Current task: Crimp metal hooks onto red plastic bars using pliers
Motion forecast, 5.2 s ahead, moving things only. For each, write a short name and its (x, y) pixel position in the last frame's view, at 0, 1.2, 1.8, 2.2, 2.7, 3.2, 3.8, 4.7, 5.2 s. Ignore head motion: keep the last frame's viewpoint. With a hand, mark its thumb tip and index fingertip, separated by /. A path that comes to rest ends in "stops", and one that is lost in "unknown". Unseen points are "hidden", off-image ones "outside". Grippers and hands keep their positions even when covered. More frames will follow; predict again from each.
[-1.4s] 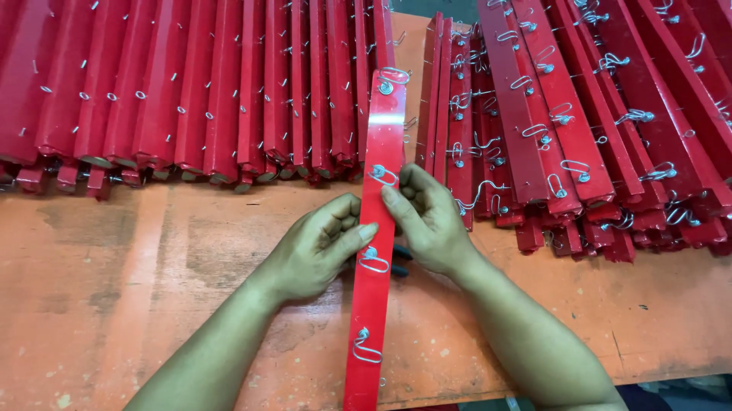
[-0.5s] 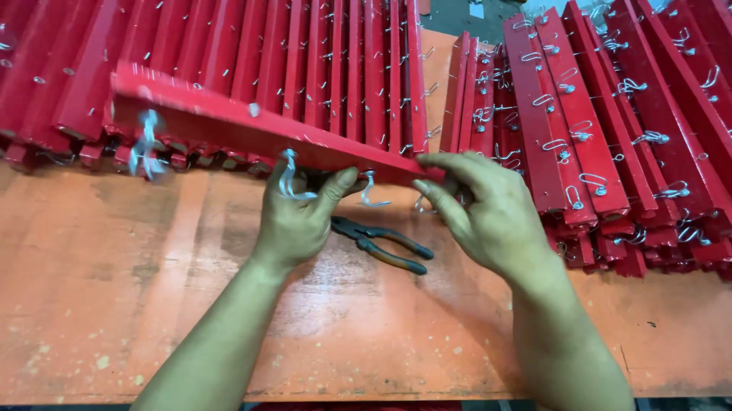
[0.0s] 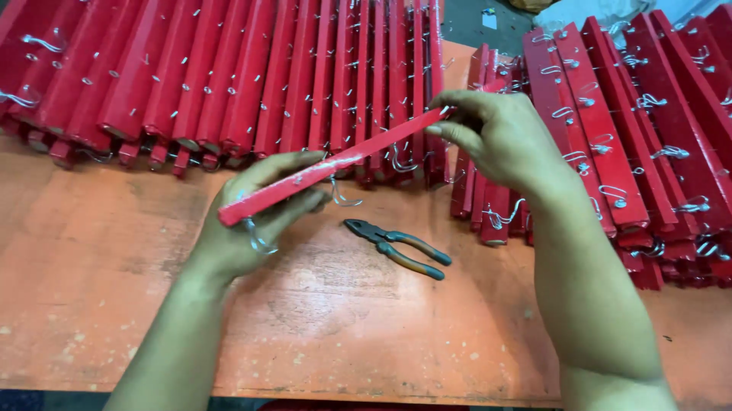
red bar with metal hooks: (337, 162) (174, 47) (90, 17) outside outside outside outside outside hidden
left hand: (323, 199)/(320, 157) (166, 80)/(153, 68) (94, 83)/(60, 78) (31, 56)/(1, 58) (27, 54)/outside (34, 67)/outside (30, 55)/outside (74, 13)/outside (486, 11)/outside
right hand: (434, 129)/(430, 102) outside outside (54, 14)/outside (74, 27)/(71, 23) (73, 31)/(77, 27) (75, 19)/(74, 18) (130, 67)/(137, 29) (417, 112)/(438, 55)

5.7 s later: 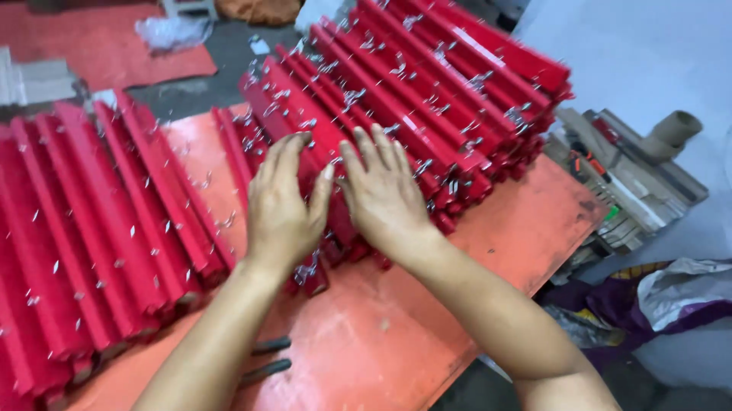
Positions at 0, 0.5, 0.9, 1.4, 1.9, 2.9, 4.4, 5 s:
red bar with metal hooks: (364, 105) (364, 105) (407, 95) (351, 67) (231, 204) (187, 403) outside outside
left hand: (329, 170)/(309, 135) (391, 135)/(386, 114) (390, 138)/(388, 119) (354, 122)/(347, 84) (221, 238)/(198, 240) outside/(52, 256) (44, 303)/(108, 318) (53, 315)/(110, 328)
right hand: (342, 185)/(343, 144) (406, 118)/(413, 119) (421, 115)/(420, 110) (393, 113)/(406, 103) (282, 163)/(278, 140) (190, 400)/(186, 374) outside outside

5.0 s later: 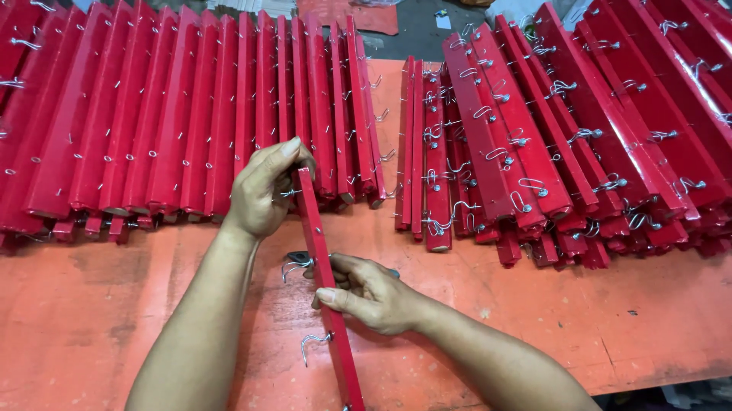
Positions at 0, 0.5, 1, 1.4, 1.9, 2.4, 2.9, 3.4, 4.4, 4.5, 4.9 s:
red bar with metal hooks: (327, 285) (330, 283) (326, 288) (340, 295) (334, 301) (340, 296) (344, 294) (336, 295) (351, 309) stops
pliers with teal and orange handles: (311, 263) (311, 263) (311, 263) (345, 258) (395, 220) (401, 206) (407, 204) (380, 236) (372, 255) (368, 256) (365, 253)
left hand: (285, 146)/(307, 177) (272, 130)/(312, 157) (280, 131)/(313, 163) (333, 150)/(332, 175) (329, 170)/(327, 186) (342, 169)/(339, 185) (337, 145)/(348, 178) (318, 140)/(337, 173) (281, 170)/(327, 162) (277, 188)/(332, 187) (283, 189)/(345, 186)
right hand: (323, 289)/(319, 286) (322, 286)/(313, 275) (340, 291)/(344, 256) (346, 281)/(355, 253) (400, 227)/(390, 241) (408, 211)/(400, 225) (406, 205)/(403, 224) (383, 208)/(377, 260) (350, 275)/(351, 258) (347, 279)/(350, 261) (343, 285)/(348, 266)

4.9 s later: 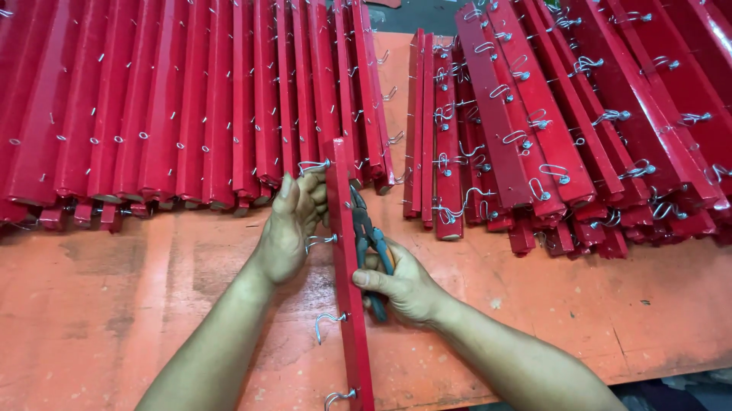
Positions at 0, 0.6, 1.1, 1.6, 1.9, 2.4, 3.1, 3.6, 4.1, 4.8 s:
red bar with metal hooks: (351, 304) (351, 313) (347, 318) (347, 319) (346, 320) (333, 313) (337, 296) (366, 230) (377, 211) (340, 241)
pliers with teal and orange handles: (368, 240) (370, 241) (417, 267) (408, 262) (406, 261) (382, 276) (359, 284) (389, 230) (401, 209) (364, 229)
left hand: (283, 175)/(350, 171) (349, 211)/(353, 182) (344, 216)/(351, 186) (338, 218)/(349, 191) (337, 218)/(348, 190) (308, 207)/(325, 182) (264, 160)/(324, 159) (293, 201)/(286, 147) (342, 224)/(347, 214) (259, 187)/(347, 182)
right hand: (348, 276)/(353, 256) (348, 287)/(354, 259) (424, 271)/(416, 290) (416, 264)/(412, 282) (412, 264)/(418, 283) (384, 254)/(395, 306) (361, 289)/(349, 306) (371, 263)/(370, 243) (378, 239)/(380, 211) (334, 280)/(344, 234)

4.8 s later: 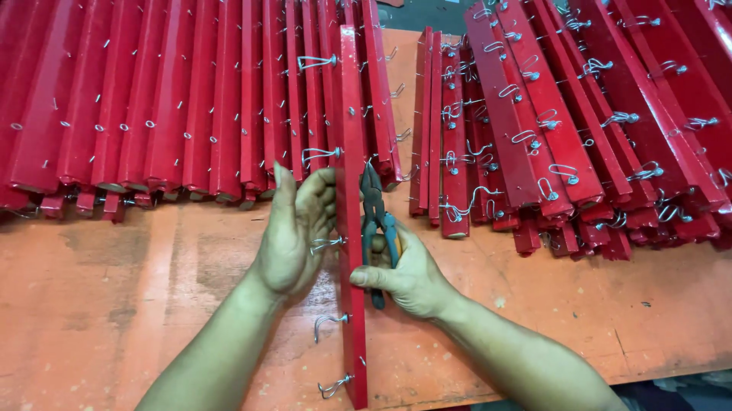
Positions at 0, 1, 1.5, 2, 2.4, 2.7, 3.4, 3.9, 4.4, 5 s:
red bar with metal hooks: (351, 234) (344, 240) (342, 242) (342, 244) (331, 237) (324, 235) (323, 223) (343, 234) (355, 218) (425, 188)
pliers with teal and orange handles: (376, 223) (370, 231) (423, 258) (410, 259) (400, 256) (377, 280) (373, 258) (393, 255) (412, 219) (447, 178)
left hand: (276, 176)/(361, 175) (352, 203)/(355, 171) (355, 209)/(358, 173) (351, 211)/(357, 180) (337, 201)/(347, 177) (320, 192)/(332, 175) (280, 156)/(316, 168) (287, 159)/(329, 183) (314, 179)/(314, 171) (347, 240)/(377, 261)
right hand: (346, 274)/(355, 228) (344, 280)/(354, 230) (430, 267)/(420, 279) (416, 262)/(420, 277) (398, 252)/(413, 276) (380, 258)/(385, 313) (360, 288)/(362, 274) (379, 281)/(370, 239) (400, 276)/(389, 235) (448, 191)/(421, 173)

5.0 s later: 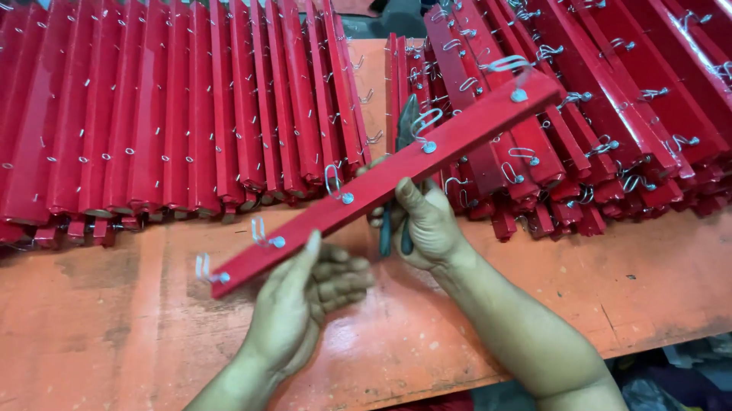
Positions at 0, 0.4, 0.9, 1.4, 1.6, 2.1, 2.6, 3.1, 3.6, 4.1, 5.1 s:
red bar with metal hooks: (383, 183) (372, 203) (346, 259) (329, 291) (328, 285) (344, 275) (343, 275) (341, 278) (338, 284) (327, 289) (320, 307)
pliers with teal and orange handles: (403, 171) (397, 192) (364, 221) (358, 247) (352, 233) (354, 216) (353, 215) (353, 216) (347, 217) (348, 222) (376, 245)
left hand: (313, 239)/(345, 256) (344, 274)/(345, 262) (321, 208)/(316, 194) (320, 231)/(307, 234) (313, 221)/(303, 225) (312, 216)/(304, 221) (313, 215)/(306, 217) (310, 218)/(303, 222) (279, 214)/(299, 194) (316, 254)/(318, 203) (327, 265)/(313, 233)
right hand: (402, 183)/(381, 170) (380, 185)/(374, 192) (335, 239)/(364, 239) (328, 250)/(326, 240) (325, 240)/(329, 234) (333, 238)/(345, 236) (323, 231)/(334, 228) (325, 237)/(334, 231) (325, 245)/(334, 235) (317, 271)/(325, 229) (386, 256)/(384, 268)

